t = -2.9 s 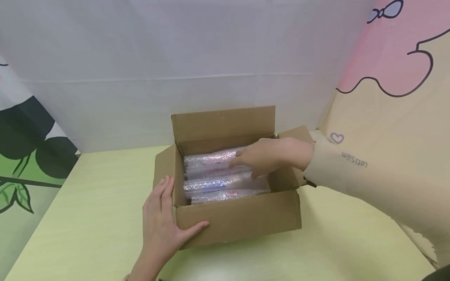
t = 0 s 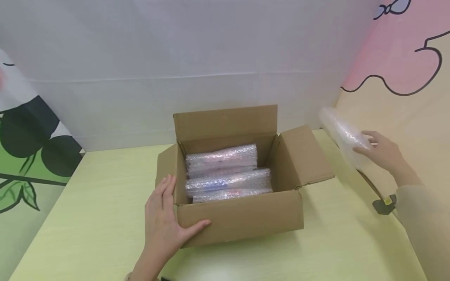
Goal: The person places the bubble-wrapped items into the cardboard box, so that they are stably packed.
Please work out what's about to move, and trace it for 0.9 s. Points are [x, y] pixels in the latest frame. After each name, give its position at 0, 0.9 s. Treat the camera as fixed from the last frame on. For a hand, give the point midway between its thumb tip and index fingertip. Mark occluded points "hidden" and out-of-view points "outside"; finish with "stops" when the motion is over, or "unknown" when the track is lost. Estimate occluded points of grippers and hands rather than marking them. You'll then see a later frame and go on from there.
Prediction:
bubble-wrapped white item with yellow dot: [346, 137] [276, 131]
right hand: [348, 139] [299, 132]

